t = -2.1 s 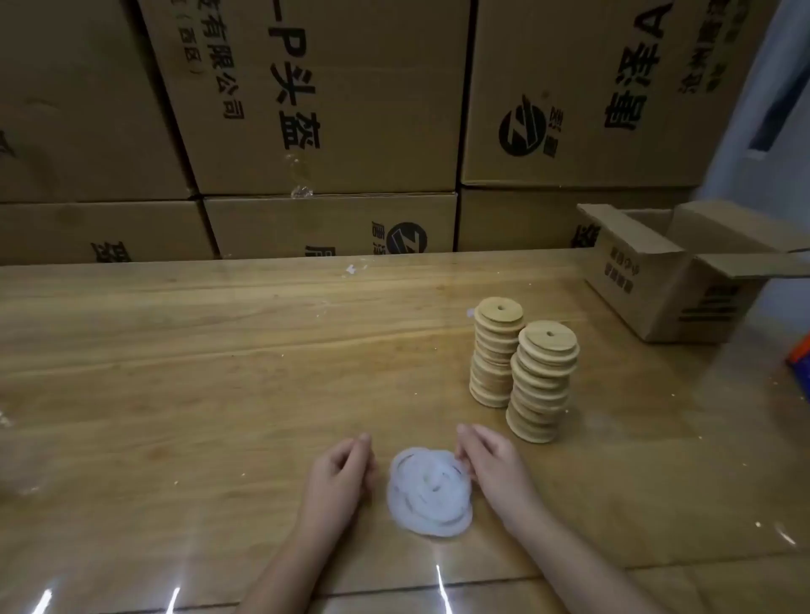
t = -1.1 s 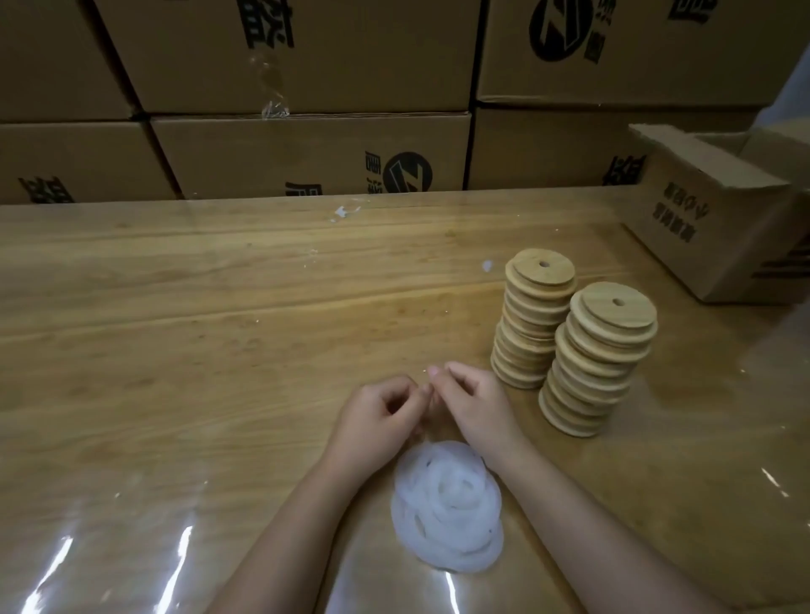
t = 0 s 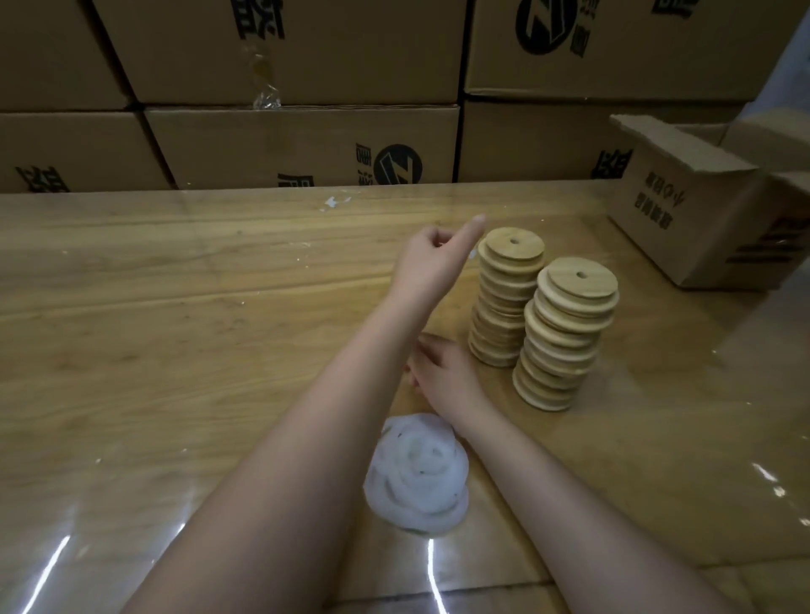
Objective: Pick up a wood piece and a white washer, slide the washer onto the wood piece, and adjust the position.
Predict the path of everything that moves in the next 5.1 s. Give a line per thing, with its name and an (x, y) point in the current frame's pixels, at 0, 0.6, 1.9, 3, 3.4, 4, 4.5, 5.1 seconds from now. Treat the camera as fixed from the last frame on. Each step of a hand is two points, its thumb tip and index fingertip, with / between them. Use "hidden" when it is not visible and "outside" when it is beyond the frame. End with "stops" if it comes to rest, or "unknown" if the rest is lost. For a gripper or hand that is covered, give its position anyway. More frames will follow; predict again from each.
round wooden lid with hole: (513, 246) (481, 241) (379, 313) (396, 337) (398, 338) (396, 338) stops
white ring washer: hidden hidden (381, 374) (398, 349) (400, 347) (399, 346) (400, 347) (394, 343)
left hand: (481, 214)/(465, 245) (477, 229)/(460, 243) (374, 318)/(368, 310) (386, 341)/(387, 312) (386, 335)/(385, 330) (380, 329)/(383, 328) (376, 328)/(381, 329) (368, 324)/(373, 329)
right hand: (404, 341)/(397, 368) (401, 341)/(402, 373) (398, 356)/(390, 347) (413, 333)/(414, 335) (415, 333)/(415, 334) stops

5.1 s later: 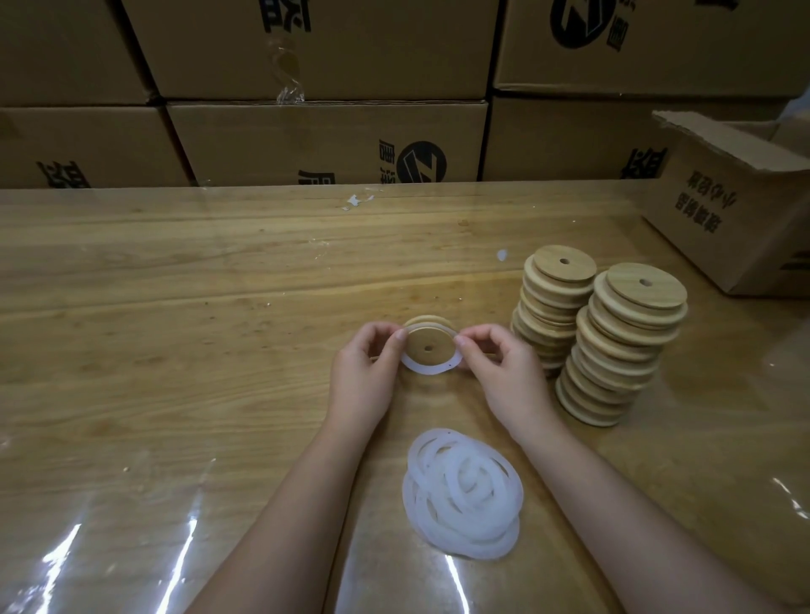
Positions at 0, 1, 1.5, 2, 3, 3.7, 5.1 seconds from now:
left hand: (402, 329)/(408, 334) (392, 337)/(393, 343) (421, 344)/(424, 324) (418, 343)/(416, 324) (411, 339)/(413, 322) (427, 350)/(429, 328) (409, 342)/(417, 321)
right hand: (456, 338)/(456, 339) (447, 350)/(450, 353) (456, 345)/(457, 342) (450, 348)/(450, 346) (449, 357)/(452, 356) (456, 348)/(456, 343) (454, 350)/(456, 348)

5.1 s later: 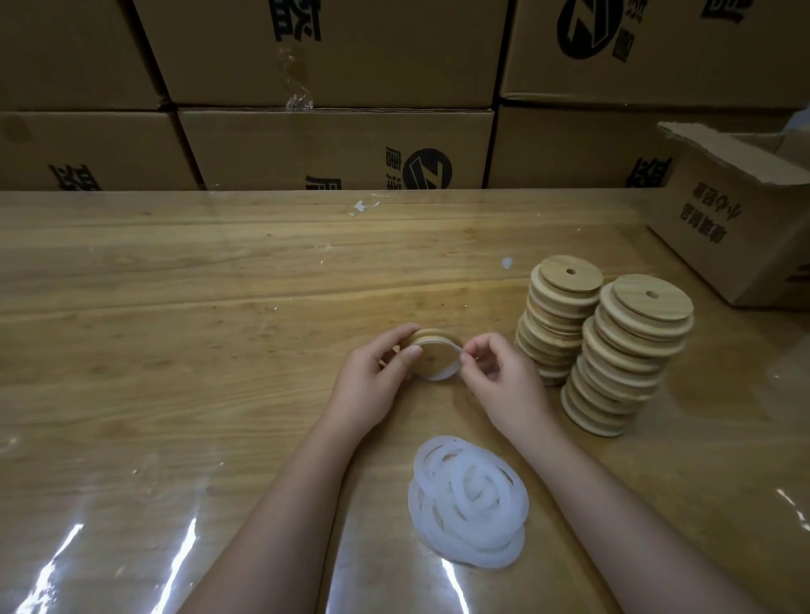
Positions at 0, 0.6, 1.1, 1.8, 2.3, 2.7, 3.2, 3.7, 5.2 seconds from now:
round wooden lid with hole: (432, 353) (439, 348) (434, 349) (432, 348) (433, 346) (438, 347) (441, 346) (445, 350) (338, 312)
white ring washer: (435, 358) (441, 351) (437, 353) (436, 352) (434, 350) (439, 349) (443, 349) (446, 352) (338, 313)
left hand: (416, 349)/(423, 328) (425, 344)/(435, 323) (419, 342)/(427, 321) (414, 338)/(418, 316) (414, 339)/(421, 317) (418, 340)/(419, 313) (420, 340)/(423, 309) (425, 343)/(431, 314) (385, 344)/(347, 308)
right hand: (460, 358)/(462, 356) (463, 351)/(465, 354) (463, 356)/(467, 358) (461, 357)/(467, 361) (460, 352)/(457, 354) (469, 342)/(464, 346) (471, 343)/(468, 346) (473, 343)/(472, 347) (468, 348)/(456, 354)

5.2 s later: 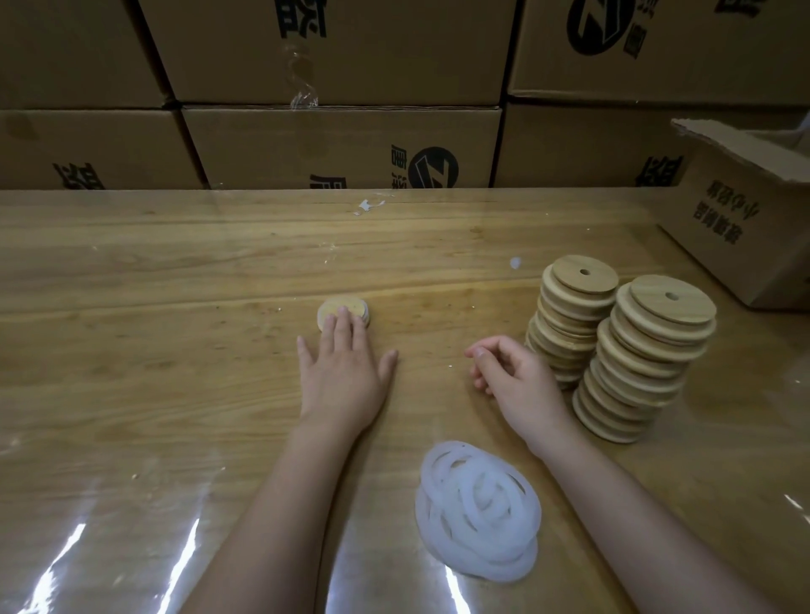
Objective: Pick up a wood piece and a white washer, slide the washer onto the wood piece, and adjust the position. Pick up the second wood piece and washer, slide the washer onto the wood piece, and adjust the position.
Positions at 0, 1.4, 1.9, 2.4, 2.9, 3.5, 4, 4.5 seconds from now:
round wooden lid with hole: (582, 276) (582, 276) (585, 276) (475, 280) (416, 329) (451, 341) (457, 347) (459, 354)
white ring washer: hidden hidden hidden hidden (486, 491) (435, 386) (453, 369) (459, 362)
left hand: (391, 346)/(352, 308) (391, 343)/(352, 318) (584, 254)/(527, 280) (463, 272)/(460, 284) (407, 330)/(403, 326) (433, 346)/(433, 321) (435, 349)/(449, 343) (445, 352)/(449, 345)
right hand: (476, 351)/(464, 356) (458, 361)/(453, 372) (476, 365)/(493, 381) (432, 419)/(450, 419) (462, 468)/(458, 461) (452, 367)/(451, 362) (469, 353)/(470, 349) (478, 344)/(479, 342)

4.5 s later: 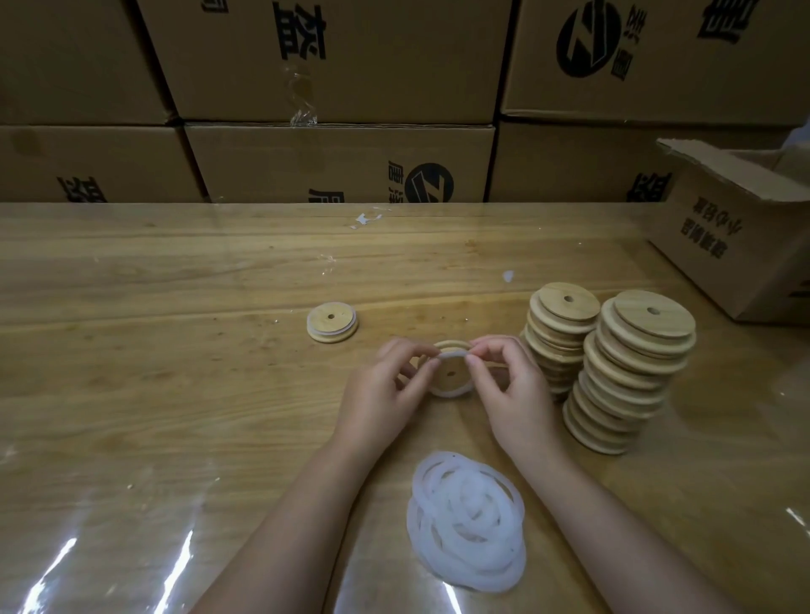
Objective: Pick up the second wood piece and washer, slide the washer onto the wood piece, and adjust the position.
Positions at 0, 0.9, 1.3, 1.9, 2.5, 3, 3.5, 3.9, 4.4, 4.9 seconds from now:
round wooden lid with hole: (451, 366) (446, 372) (445, 370) (443, 373) (437, 374) (431, 370) (428, 368) (425, 365) (438, 366) (435, 370)
white ring washer: (451, 373) (447, 374) (445, 371) (444, 375) (439, 380) (433, 378) (430, 376) (428, 370) (444, 371) (438, 378)
left hand: (438, 364)/(441, 357) (427, 355)/(428, 355) (422, 353)/(425, 357) (421, 355)/(420, 361) (434, 360)/(434, 343) (422, 351)/(432, 344) (415, 348)/(425, 344) (410, 343)/(419, 342) (433, 360)/(431, 355) (437, 361)/(447, 352)
right hand: (470, 356)/(471, 355) (469, 356)/(469, 358) (466, 359)/(467, 359) (465, 366)/(466, 369) (459, 366)/(458, 366) (460, 369)/(460, 369) (454, 370)/(455, 376) (447, 385)/(450, 388) (468, 363)/(469, 361) (465, 367)/(464, 365)

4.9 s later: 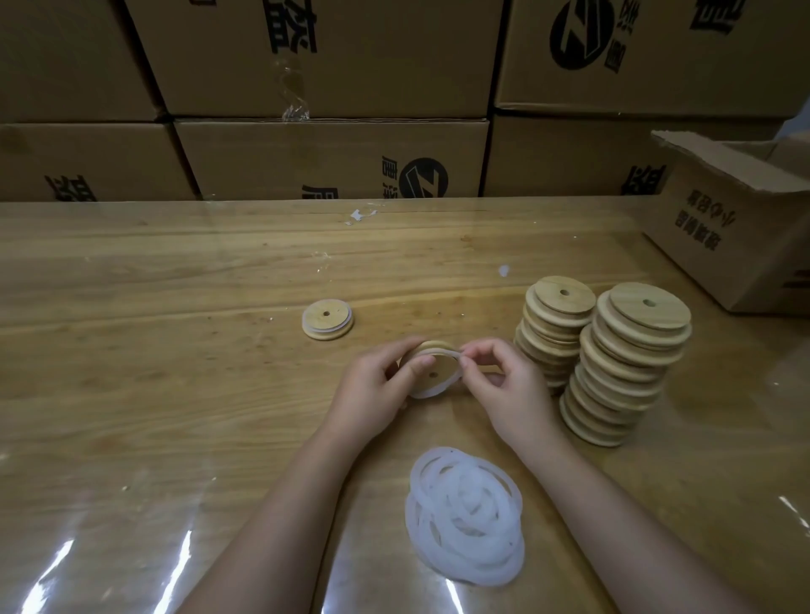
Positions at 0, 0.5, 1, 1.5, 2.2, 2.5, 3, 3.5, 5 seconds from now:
round wooden lid with hole: (432, 366) (426, 365) (433, 357) (432, 361) (426, 365) (430, 357) (439, 353) (432, 352) (431, 349)
white ring washer: (434, 373) (429, 370) (435, 363) (434, 370) (430, 370) (435, 362) (441, 362) (436, 361) (432, 352)
left hand: (433, 356)/(443, 347) (420, 350)/(428, 342) (428, 361)/(434, 341) (432, 359)/(433, 341) (420, 351)/(427, 338) (421, 352)/(423, 333) (426, 359)/(431, 338) (417, 351)/(419, 330) (408, 343)/(416, 325)

